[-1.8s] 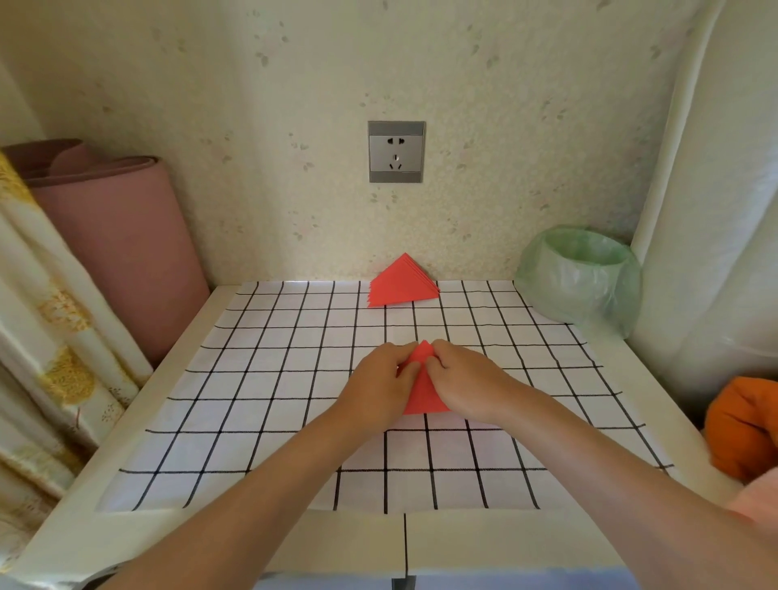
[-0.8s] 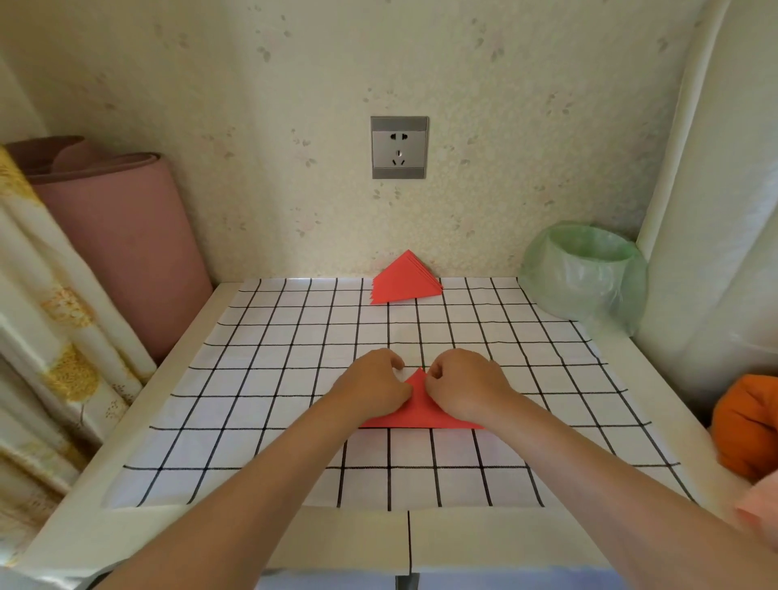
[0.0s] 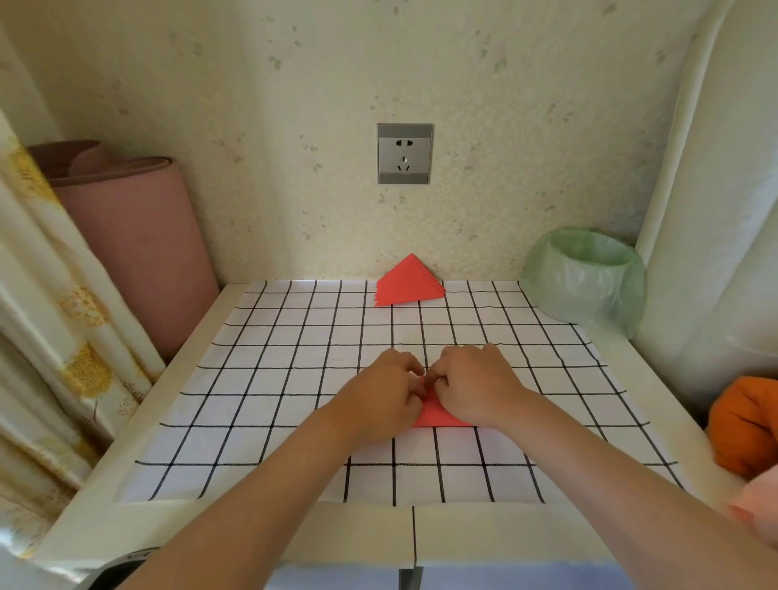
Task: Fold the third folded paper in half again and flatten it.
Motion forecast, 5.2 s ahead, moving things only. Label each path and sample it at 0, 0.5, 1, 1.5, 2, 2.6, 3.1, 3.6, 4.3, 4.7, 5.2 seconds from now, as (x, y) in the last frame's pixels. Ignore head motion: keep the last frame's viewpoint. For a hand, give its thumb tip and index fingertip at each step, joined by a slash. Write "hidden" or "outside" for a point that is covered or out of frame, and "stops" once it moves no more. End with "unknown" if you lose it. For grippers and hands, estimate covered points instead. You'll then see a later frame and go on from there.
red folded paper: (432, 409) (427, 411) (426, 407) (424, 416) (417, 417) (425, 413) (429, 417) (429, 417) (418, 417) (426, 415) (428, 407)
left hand: (414, 392)/(431, 396) (420, 439)/(418, 452) (422, 450)/(417, 459) (419, 460)/(399, 471) (346, 444)/(348, 449) (423, 466)/(426, 439) (463, 477)/(459, 428) (461, 474)/(454, 438) (352, 423)/(341, 434) (417, 434)/(424, 412) (419, 415)/(421, 403)
right hand: (440, 373)/(421, 384) (443, 383)/(421, 383) (445, 439)/(443, 434) (455, 463)/(445, 449) (459, 469)/(447, 453) (451, 484)/(447, 457) (494, 459)/(473, 438) (472, 468)/(451, 420) (455, 431)/(465, 443) (438, 437)/(436, 420) (434, 430)/(430, 406)

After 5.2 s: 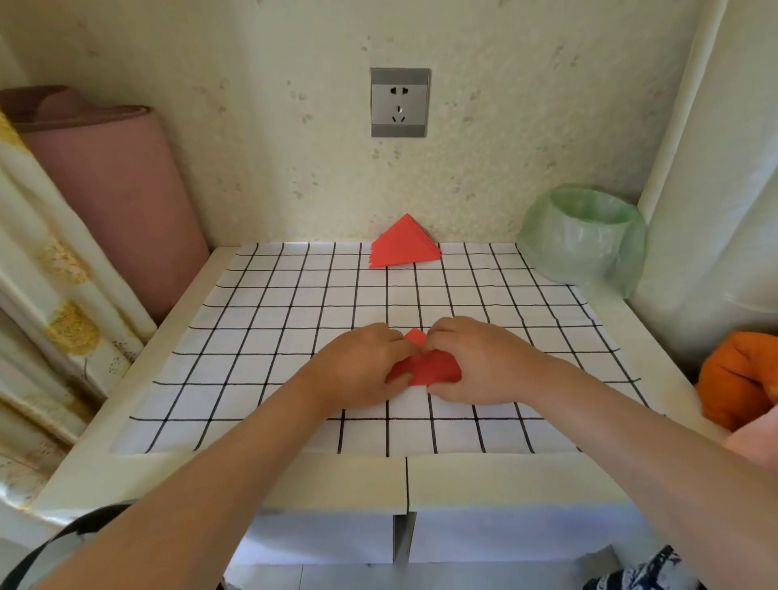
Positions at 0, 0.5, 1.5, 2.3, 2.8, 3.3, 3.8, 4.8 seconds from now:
red folded paper: (422, 364) (416, 345) (352, 336) (397, 336) (407, 351) (389, 310) (396, 291) (401, 311)
left hand: (413, 372)/(415, 361) (405, 334)/(407, 340) (339, 306)/(342, 316) (365, 313)/(372, 326) (365, 288)/(369, 276) (373, 306)/(385, 307) (394, 309)/(395, 290) (383, 291)/(395, 299)
right hand: (427, 385)/(424, 363) (428, 331)/(426, 341) (447, 307)/(448, 310) (417, 300)/(417, 309) (429, 309)/(423, 317) (445, 305)/(417, 282) (422, 313)/(424, 313) (422, 302)/(423, 310)

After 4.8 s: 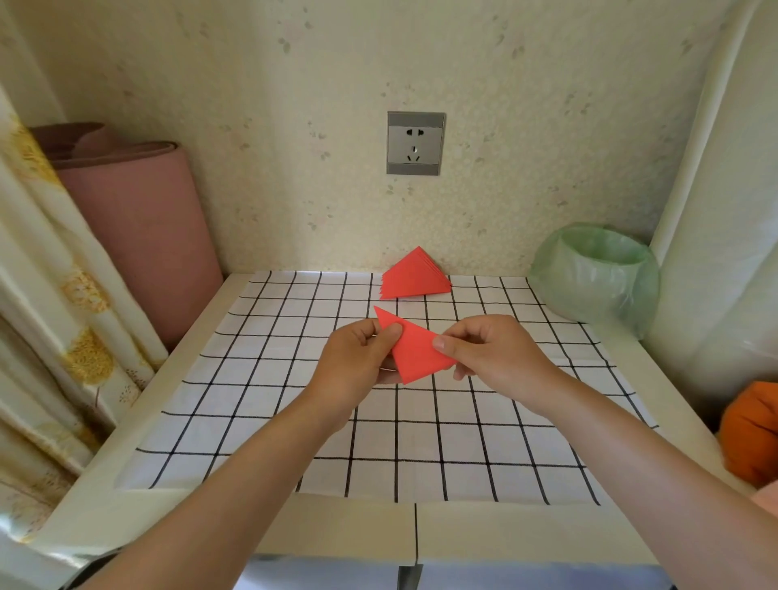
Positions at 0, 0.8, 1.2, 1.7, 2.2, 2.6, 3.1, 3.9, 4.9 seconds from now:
red folded paper: (413, 349) (427, 361) (424, 405) (419, 410) (426, 411) (428, 402) (428, 403) (437, 401) (434, 405)
left hand: (396, 328)/(407, 336) (391, 341)/(397, 331) (392, 387)/(398, 388) (396, 394)/(413, 393) (425, 408)/(415, 412) (407, 456)/(419, 446) (415, 436)/(433, 433) (466, 441)/(459, 401) (440, 448)/(432, 436)
right hand: (434, 341)/(435, 349) (443, 343)/(442, 349) (431, 387)/(443, 396) (421, 389)/(431, 379) (437, 411)/(431, 419) (462, 446)/(434, 427) (467, 441)/(434, 426) (489, 410)/(468, 387) (466, 396)/(454, 401)

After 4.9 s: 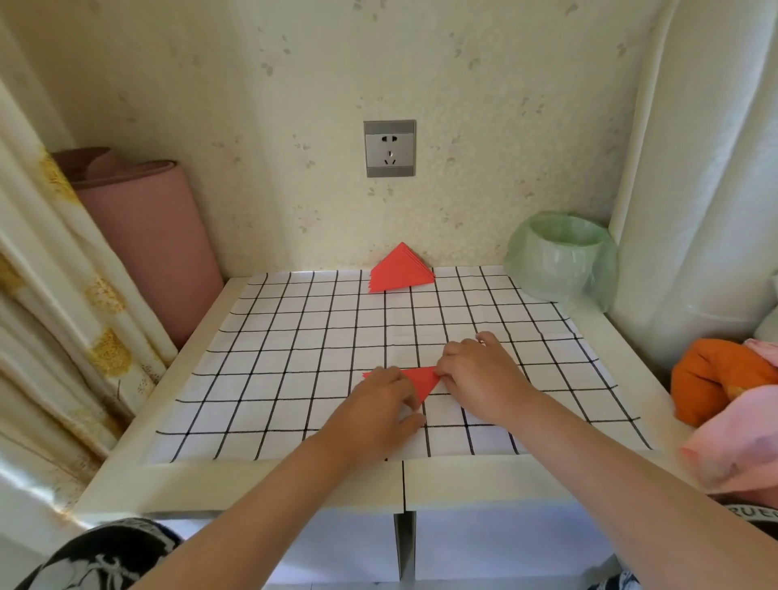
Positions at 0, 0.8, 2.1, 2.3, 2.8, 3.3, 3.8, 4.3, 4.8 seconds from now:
red folded paper: (418, 380) (414, 378) (405, 376) (405, 382) (382, 360) (389, 364) (397, 350) (401, 317) (407, 342)
left hand: (423, 414)/(416, 405) (414, 388)/(413, 374) (397, 346)/(397, 354) (402, 350)/(402, 359) (371, 332)/(372, 337) (379, 335)/(382, 343) (365, 330)/(368, 339) (379, 312)/(389, 315) (384, 319)/(392, 332)
right hand: (446, 370)/(437, 376) (419, 372)/(413, 348) (413, 343)/(409, 351) (409, 350)/(406, 358) (427, 335)/(425, 347) (405, 336)/(400, 339) (412, 326)/(409, 339) (413, 302)/(408, 302) (403, 309)/(399, 311)

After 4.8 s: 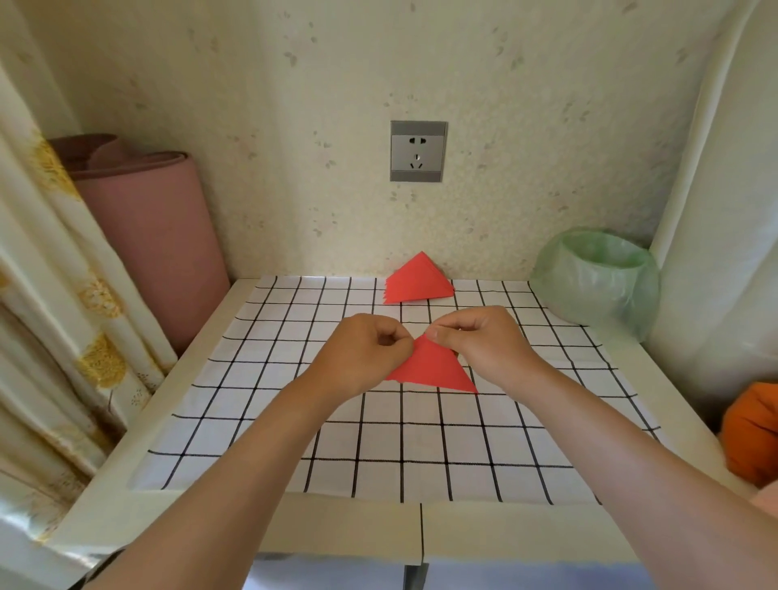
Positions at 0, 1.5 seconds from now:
red folded paper: (432, 367) (412, 288)
left hand: (407, 341)/(415, 357) (388, 294)/(385, 289)
right hand: (428, 330)/(423, 332) (432, 295)/(428, 287)

